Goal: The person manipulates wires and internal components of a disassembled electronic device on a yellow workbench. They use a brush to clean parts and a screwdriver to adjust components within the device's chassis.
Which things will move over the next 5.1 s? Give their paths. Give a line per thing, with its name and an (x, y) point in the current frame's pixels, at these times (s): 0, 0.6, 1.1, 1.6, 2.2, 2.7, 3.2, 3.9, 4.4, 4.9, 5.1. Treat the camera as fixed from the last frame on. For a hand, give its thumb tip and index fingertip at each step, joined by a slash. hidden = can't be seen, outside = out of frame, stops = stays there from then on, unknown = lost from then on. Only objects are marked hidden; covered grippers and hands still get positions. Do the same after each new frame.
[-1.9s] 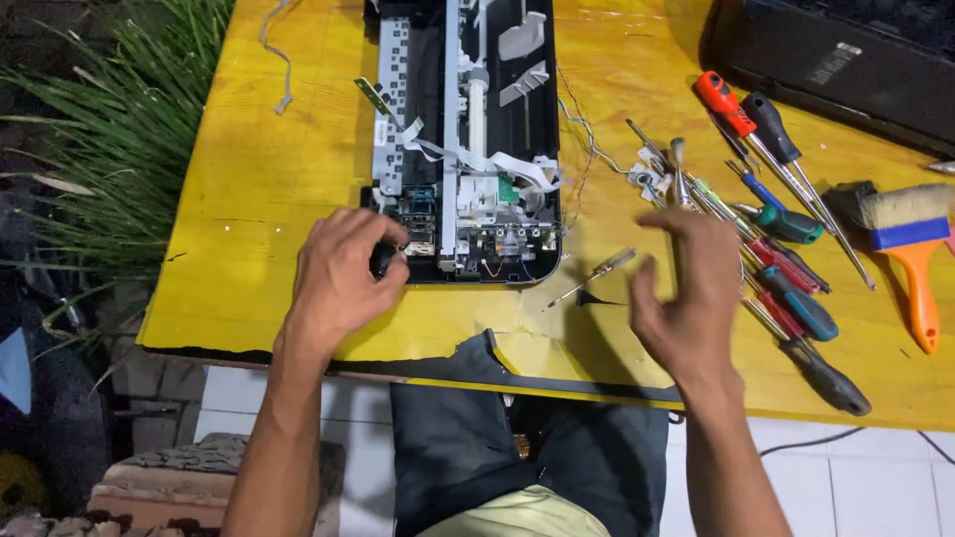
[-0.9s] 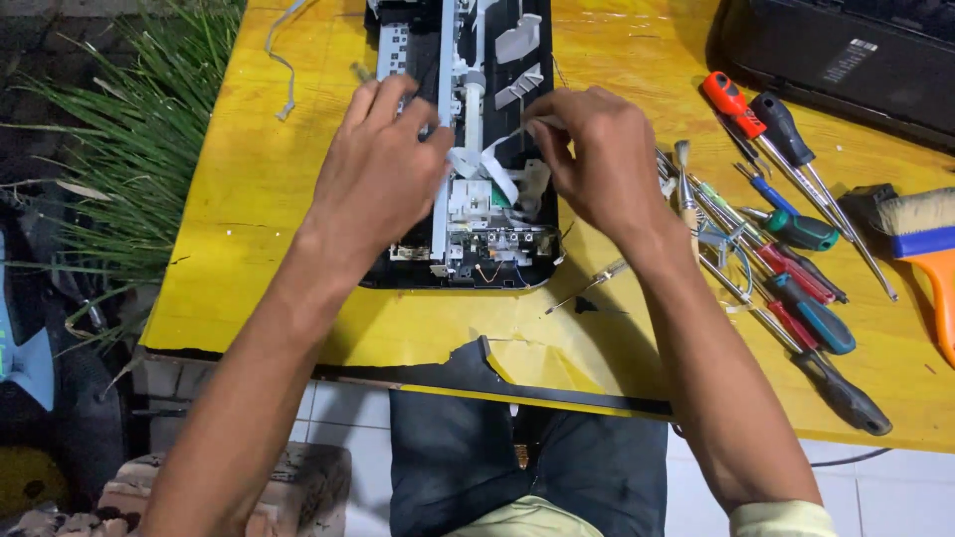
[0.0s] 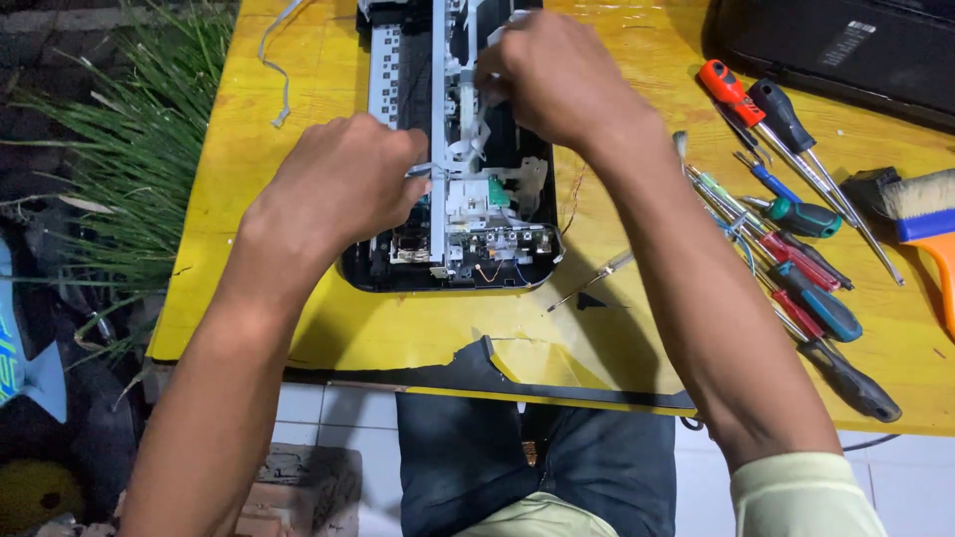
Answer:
white flat ribbon cable: (469, 152) (469, 162) (445, 108) (434, 99) (522, 151) (527, 143) stops
left hand: (412, 181)/(386, 168) (424, 155)/(403, 146) (404, 191)/(385, 167) (465, 163)/(501, 152) (541, 97)/(568, 76) (276, 233)/(319, 228) (478, 293)/(423, 243) (496, 291)/(415, 218) (485, 288)/(454, 227) (457, 261)/(441, 227) (514, 274)/(470, 222)
right hand: (509, 75)/(507, 95) (517, 168)/(469, 93) (481, 120)/(486, 112) (489, 110)/(472, 116) (645, 165)/(640, 148) (652, 374)/(640, 366) (700, 375)/(702, 354) (535, 327)/(569, 266) (557, 302)/(576, 230) (725, 377)/(727, 348) (812, 400)/(813, 367)

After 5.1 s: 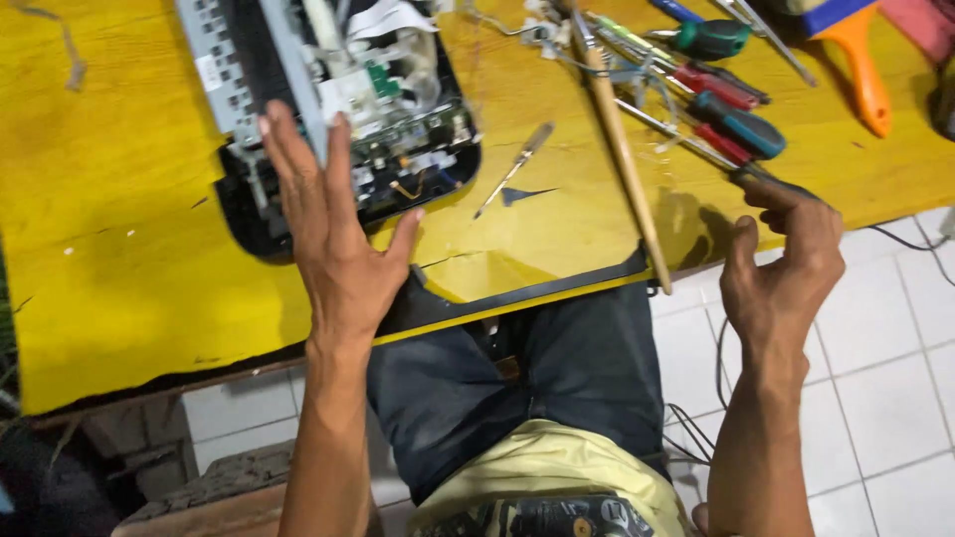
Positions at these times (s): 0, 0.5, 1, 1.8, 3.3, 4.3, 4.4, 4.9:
long black-handled screwdriver: (743, 173) (743, 173) (743, 173) (724, 181) (826, 220) (916, 335) (937, 317) (767, 145)
long wooden-handled brush: (615, 134) (615, 134) (615, 134) (615, 134) (613, 107) (602, 121) (604, 122) (589, 131)
blue and white wire bundle: (642, 75) (642, 75) (642, 75) (642, 75) (642, 75) (642, 75) (642, 75) (611, 85)
left hand: (416, 185)/(330, 128) (390, 176)/(306, 117) (401, 187)/(312, 124) (380, 175)/(321, 128) (651, 182)/(624, 119) (665, 173)/(674, 141) (674, 181)/(683, 146) (628, 196)/(635, 159)
right hand: (748, 224)/(744, 191) (473, 198)/(484, 132) (728, 209)/(737, 177) (748, 209)/(767, 184) (816, 260)/(848, 237) (903, 369)/(883, 383) (918, 350)/(886, 337) (733, 182)/(731, 189)

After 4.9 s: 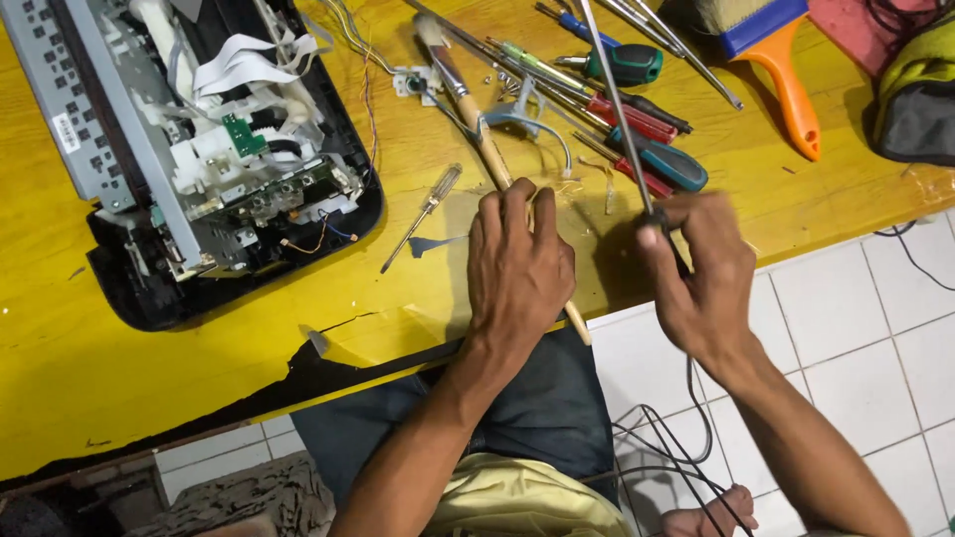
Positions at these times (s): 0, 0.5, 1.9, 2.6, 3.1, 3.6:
long black-handled screwdriver: (651, 212) (599, 109) (477, 45) (460, 20) (538, 172) (590, 139)
long wooden-handled brush: (497, 170) (484, 137) (413, 184) (416, 185) (482, 171) (547, 130)
blue and white wire bundle: (515, 121) (513, 130) (429, 211) (427, 212) (479, 211) (503, 216)
small metal bracket: (519, 107) (519, 107) (431, 110) (437, 116) stops
left hand: (546, 236)/(547, 198) (512, 199)/(500, 121) (429, 212)/(416, 207) (434, 216)/(418, 207) (470, 217)/(469, 201) (498, 220)/(509, 209)
right hand: (643, 228)/(645, 232) (572, 137)/(594, 93) (461, 84)/(464, 55) (460, 58)/(449, 37) (496, 207)/(499, 183) (542, 183)/(552, 156)

